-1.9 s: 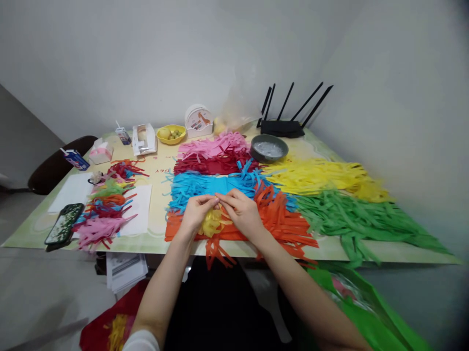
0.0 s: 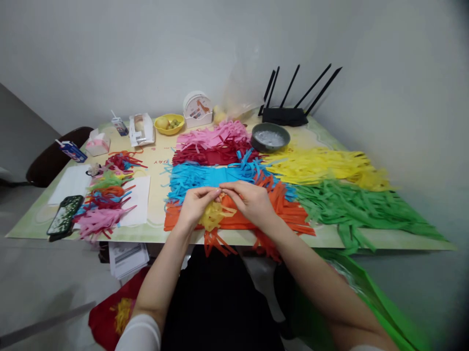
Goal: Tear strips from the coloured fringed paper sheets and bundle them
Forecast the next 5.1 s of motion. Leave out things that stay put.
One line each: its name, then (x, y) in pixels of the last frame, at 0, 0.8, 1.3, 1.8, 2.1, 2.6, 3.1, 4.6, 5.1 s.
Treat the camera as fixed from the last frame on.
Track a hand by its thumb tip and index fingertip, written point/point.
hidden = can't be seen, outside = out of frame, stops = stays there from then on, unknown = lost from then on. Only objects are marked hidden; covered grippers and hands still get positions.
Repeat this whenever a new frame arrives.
yellow fringed paper tassel: (213, 214) (214, 226) (214, 236) (201, 244) (194, 251) (130, 262) (75, 233) (147, 214) (147, 214)
green fringed paper sheet: (352, 207) (352, 207) (352, 207) (352, 207) (352, 207) (352, 207) (352, 207) (352, 207) (358, 194)
left hand: (221, 190)/(222, 195) (216, 201)/(218, 204) (214, 205)/(217, 204) (214, 213)/(207, 208) (203, 211)/(196, 215) (140, 230)/(140, 223) (122, 220)/(127, 219) unknown
right hand: (226, 189)/(218, 188) (222, 201)/(219, 202) (218, 202)/(217, 202) (215, 208)/(209, 211) (211, 205)/(208, 207) (198, 223)/(191, 208) (207, 233)/(202, 231) (372, 217)/(366, 209) (374, 206)/(370, 207)

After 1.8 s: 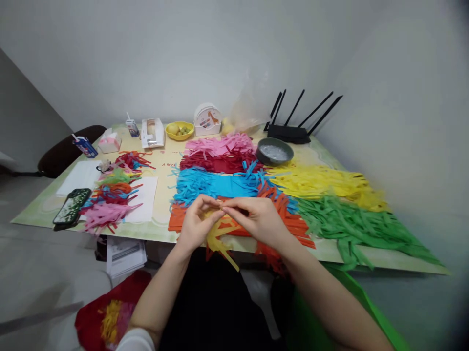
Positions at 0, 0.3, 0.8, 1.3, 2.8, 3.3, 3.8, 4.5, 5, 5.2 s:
yellow fringed paper tassel: (218, 234) (212, 239) (162, 243) (95, 220) (101, 221) stops
green fringed paper sheet: (352, 224) (352, 224) (352, 224) (352, 224) (352, 224) (381, 212) (429, 215) (398, 200) outside (371, 142)
left hand: (225, 212)/(217, 207) (215, 210)/(206, 213) (149, 224)/(148, 218) (128, 215)/(132, 215) unknown
right hand: (225, 207)/(219, 211) (222, 204)/(218, 207) (208, 221)/(202, 206) (214, 233)/(208, 231) (371, 235)/(366, 227) (374, 225)/(370, 226) (382, 223)/(372, 221) (359, 205)/(361, 200) unknown

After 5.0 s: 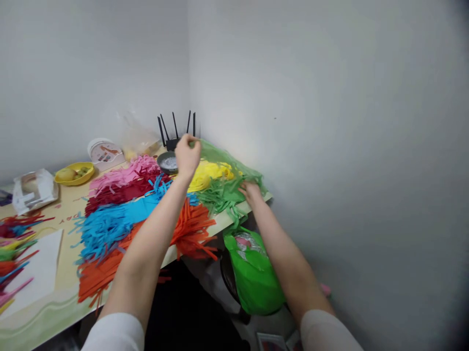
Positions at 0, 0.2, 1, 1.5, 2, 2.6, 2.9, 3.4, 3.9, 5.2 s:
green fringed paper sheet: (222, 161) (182, 160) (154, 221) (178, 206) (168, 208) (157, 222) (152, 230) (153, 229) (154, 235) (160, 221)
left hand: (195, 145)/(197, 144) (157, 159)/(157, 159) (113, 251)/(116, 246) (122, 229)/(128, 221) (103, 242)/(115, 232) (95, 256)/(108, 253) (87, 264)/(100, 259) (76, 266)/(93, 258) (74, 265)/(106, 238) (118, 253)/(117, 225)

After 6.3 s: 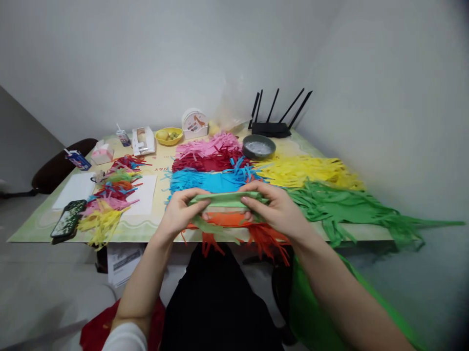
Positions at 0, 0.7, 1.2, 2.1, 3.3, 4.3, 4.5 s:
green fringed paper sheet: (225, 203) (225, 210) (228, 215) (231, 217) (226, 225) (230, 223) (228, 215)
left hand: (212, 202)/(213, 200) (210, 212)/(206, 215) (214, 212)/(208, 216) (218, 216)/(216, 213) (212, 225)/(219, 229) (216, 218)/(229, 215) (212, 208)/(221, 206)
right hand: (240, 200)/(239, 198) (245, 211)/(243, 217) (243, 214)/(243, 217) (245, 218)/(238, 210) (247, 225)/(237, 229) (229, 219)/(224, 225) (223, 211)/(220, 215)

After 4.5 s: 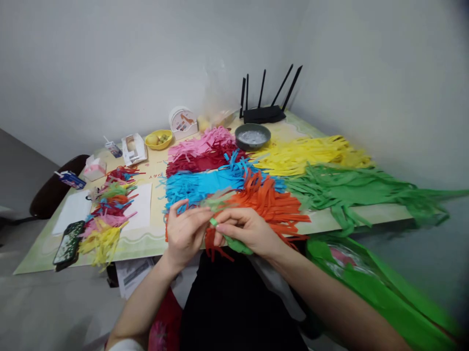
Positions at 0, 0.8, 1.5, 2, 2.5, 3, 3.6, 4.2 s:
green fringed paper sheet: (224, 228) (182, 173) (190, 179) (194, 182) (198, 228) (204, 250) (207, 258) (195, 273)
left hand: (206, 221)/(216, 217) (163, 159)/(164, 161) (182, 166)/(184, 168) (200, 175)/(202, 176) (204, 208)/(207, 211) (211, 227)/(214, 227) (211, 236)/(210, 238) (202, 257)/(197, 260)
right hand: (216, 228)/(214, 230) (244, 126)/(243, 128) (246, 136)/(248, 134) (208, 178)/(205, 178) (208, 210)/(208, 208) (213, 226)/(213, 223) (213, 234)/(214, 233) (208, 247)/(209, 254)

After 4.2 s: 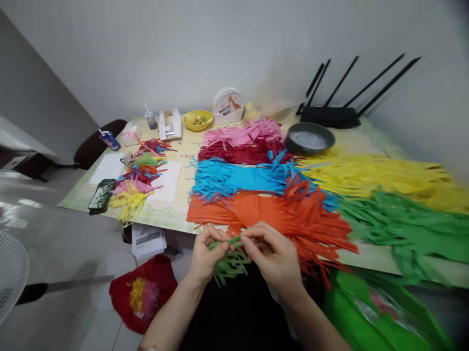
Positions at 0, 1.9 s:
green fringed paper sheet: (230, 257) (192, 206)
left hand: (232, 244)/(222, 245) (320, 285)/(322, 282)

